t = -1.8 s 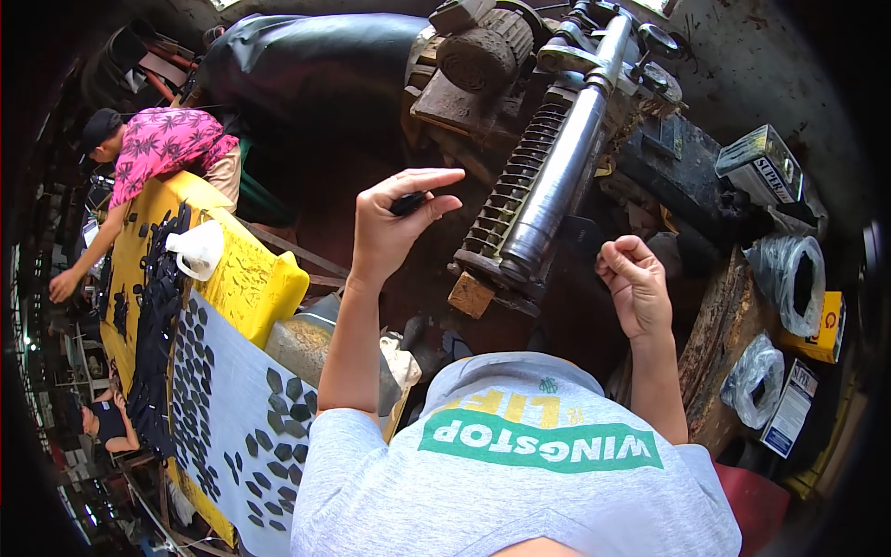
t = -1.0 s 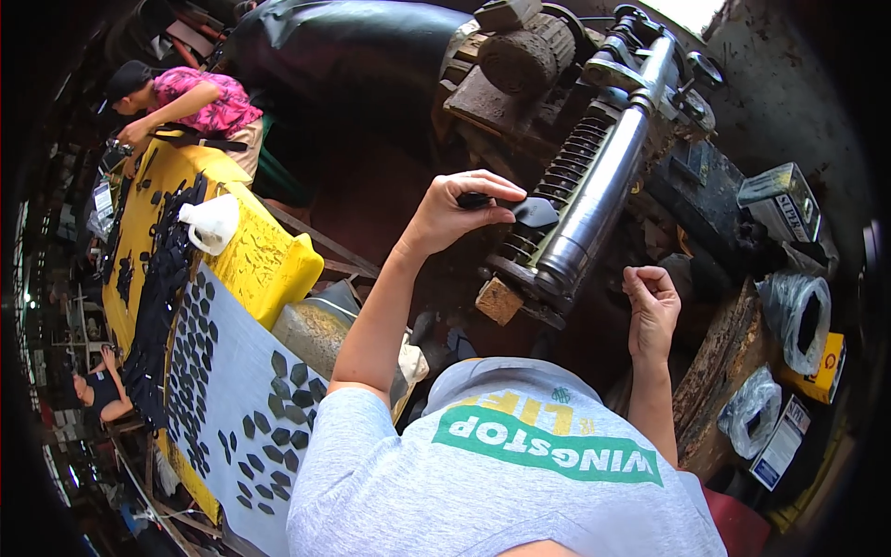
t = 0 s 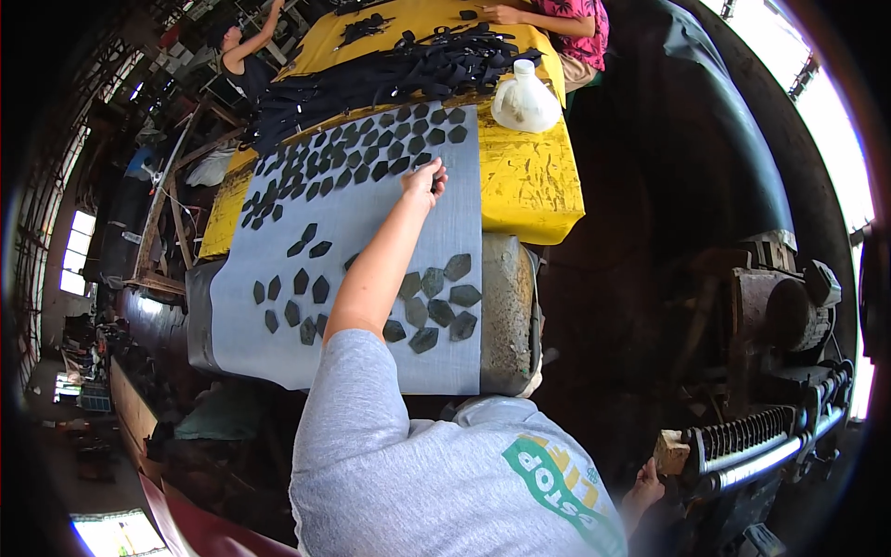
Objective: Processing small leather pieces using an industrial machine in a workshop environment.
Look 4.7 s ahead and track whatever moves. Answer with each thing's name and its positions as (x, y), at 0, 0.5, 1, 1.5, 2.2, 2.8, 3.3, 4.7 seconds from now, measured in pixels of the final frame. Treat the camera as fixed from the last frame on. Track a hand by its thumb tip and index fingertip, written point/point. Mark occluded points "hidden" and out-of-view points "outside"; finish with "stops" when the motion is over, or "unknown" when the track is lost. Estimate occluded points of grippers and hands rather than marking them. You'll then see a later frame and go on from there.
stack of black leather pieces: (493, 192) (421, 157) (509, 213) (640, 369) (704, 374) (729, 396) (735, 368) (732, 395)
black pentagonal leather piece: (436, 178) (446, 154) stops
black pentagonal leather piece: hidden hidden hidden hidden (713, 494) (742, 445) (760, 422) (718, 487)
left hand: (441, 159)/(440, 163) (437, 160)/(439, 159) (500, 177)/(534, 190) (648, 324)/(679, 336) (721, 397)/(727, 387) (719, 431)/(744, 423) (728, 408)/(749, 397) (735, 418)/(756, 417)
right hand: (653, 465)/(655, 462) (639, 465)/(641, 470) (601, 421)/(605, 413) (635, 396)/(661, 372) (718, 508)/(722, 501) (709, 509)/(713, 504) (718, 515)/(724, 514) (722, 489)/(725, 487)

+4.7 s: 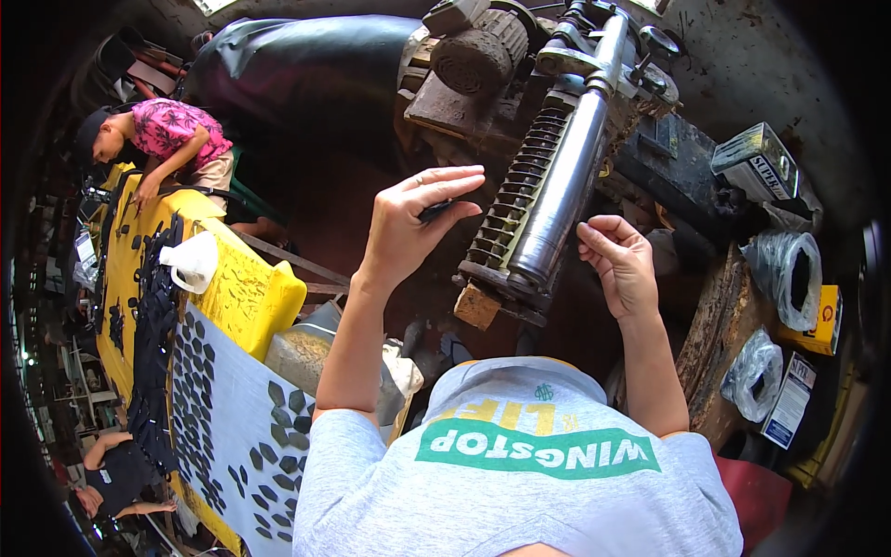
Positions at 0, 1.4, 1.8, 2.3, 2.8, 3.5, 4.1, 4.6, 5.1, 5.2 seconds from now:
stack of black leather pieces: (433, 212) (274, 299) (238, 326) (211, 348) (224, 327) (275, 258) (497, 217) (421, 185) (443, 204) (447, 201)
black pentagonal leather piece: (575, 240) (242, 279) (220, 351) (211, 338) stops
black pentagonal leather piece: hidden hidden hidden hidden hidden hidden (522, 211) (592, 238) (511, 203) (507, 203)
left hand: (475, 207)/(483, 178) (251, 280)/(262, 273) (215, 334)/(220, 339) (216, 335)/(220, 341) (212, 341)/(219, 349) (248, 247)/(281, 219) (482, 170)/(537, 160) (411, 142)/(443, 136) (485, 219)/(493, 193) (488, 219)/(498, 191)
right hand: (589, 230)/(591, 223) (637, 235)/(641, 229) (625, 234)/(628, 226) (630, 248)/(634, 243) (628, 252)/(632, 247) (545, 212)/(529, 190) (560, 212)/(560, 194) (620, 244)/(622, 236) (602, 233)/(604, 230) (612, 237)/(614, 234)

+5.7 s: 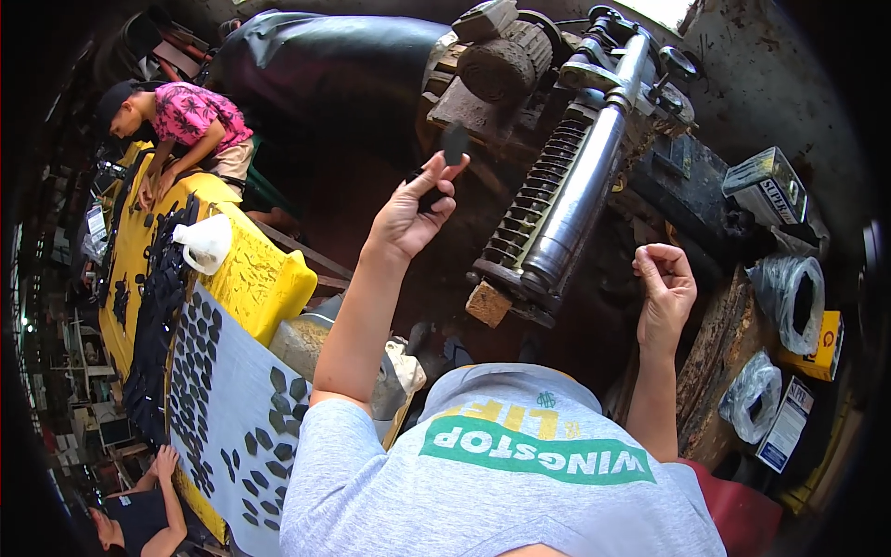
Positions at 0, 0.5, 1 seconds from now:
stack of black leather pieces: (429, 196) (463, 243) (508, 250)
black pentagonal leather piece: (454, 143) (501, 157) (549, 162)
left hand: (448, 167)/(455, 157) (461, 174)/(493, 190) (515, 182)/(541, 207)
right hand: (642, 253)/(647, 250) (564, 246)/(558, 228) (568, 234)/(569, 215)

